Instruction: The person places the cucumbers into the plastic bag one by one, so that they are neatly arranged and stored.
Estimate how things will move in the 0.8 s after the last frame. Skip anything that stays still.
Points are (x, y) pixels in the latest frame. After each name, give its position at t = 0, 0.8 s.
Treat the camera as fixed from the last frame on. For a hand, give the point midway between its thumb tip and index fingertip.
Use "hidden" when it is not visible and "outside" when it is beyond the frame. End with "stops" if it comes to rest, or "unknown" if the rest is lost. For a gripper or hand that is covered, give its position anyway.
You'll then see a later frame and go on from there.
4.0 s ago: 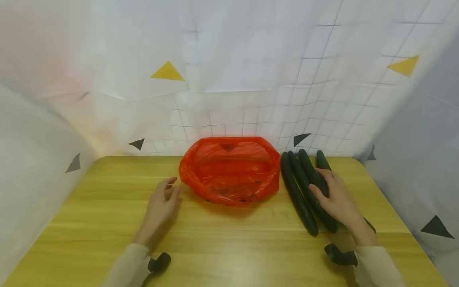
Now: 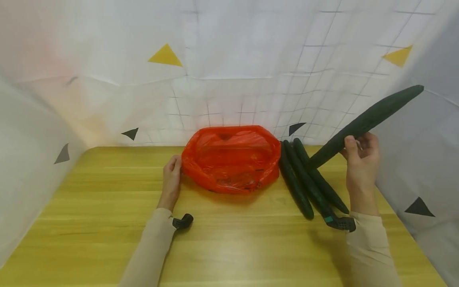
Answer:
dark green cucumber: (361, 125) (336, 119)
right hand: (355, 134) (330, 130)

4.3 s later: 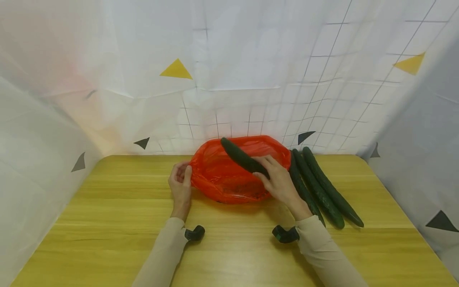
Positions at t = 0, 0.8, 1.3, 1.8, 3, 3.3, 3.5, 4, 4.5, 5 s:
dark green cucumber: (252, 166) (243, 173) (240, 177) (239, 182) stops
right hand: (257, 166) (252, 175) (251, 178) (250, 182) (249, 184) (250, 184) (250, 183) (252, 183) (256, 179) (268, 167)

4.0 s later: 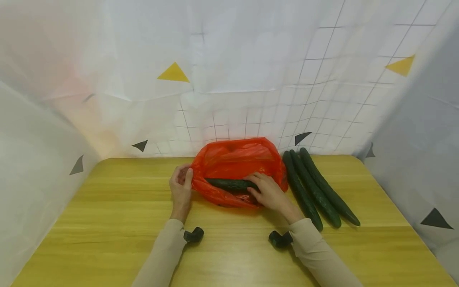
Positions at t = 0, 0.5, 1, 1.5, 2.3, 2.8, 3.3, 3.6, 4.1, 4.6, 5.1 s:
right hand: (250, 184) (254, 180) (265, 168) (273, 163) (290, 157) (312, 155) (330, 156) (331, 159) (331, 166) (328, 171) (325, 174)

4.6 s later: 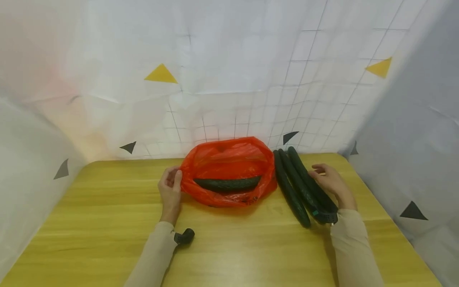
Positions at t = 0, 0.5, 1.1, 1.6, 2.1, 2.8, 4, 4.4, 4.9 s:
dark green cucumber: (312, 186) (312, 186) (313, 185) (312, 186) (311, 186) (312, 186) (314, 173) (314, 165) (317, 155)
right hand: (315, 169) (312, 172) (311, 175) (311, 176) (311, 175) (312, 175) (318, 162) (320, 156) (325, 150)

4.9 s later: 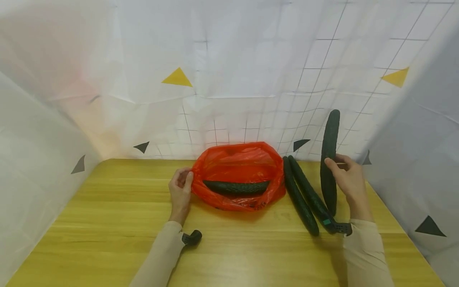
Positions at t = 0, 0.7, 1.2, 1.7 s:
dark green cucumber: (328, 162) (345, 148) (352, 139) (351, 133)
right hand: (336, 158) (347, 149) (350, 144) (345, 140)

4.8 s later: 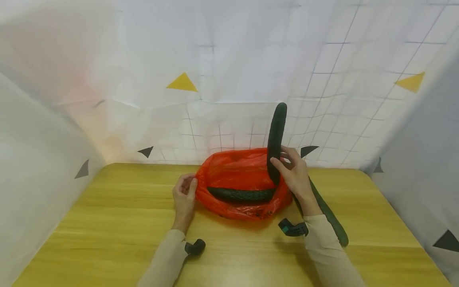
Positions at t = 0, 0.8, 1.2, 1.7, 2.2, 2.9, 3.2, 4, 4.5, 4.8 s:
dark green cucumber: (274, 153) (266, 158) (262, 162) (256, 167) (253, 169) (247, 173) (246, 175) (243, 178) (242, 180) (241, 181)
right hand: (278, 153) (271, 158) (266, 162) (260, 168) (259, 171) (256, 176) (255, 177) (252, 179) stops

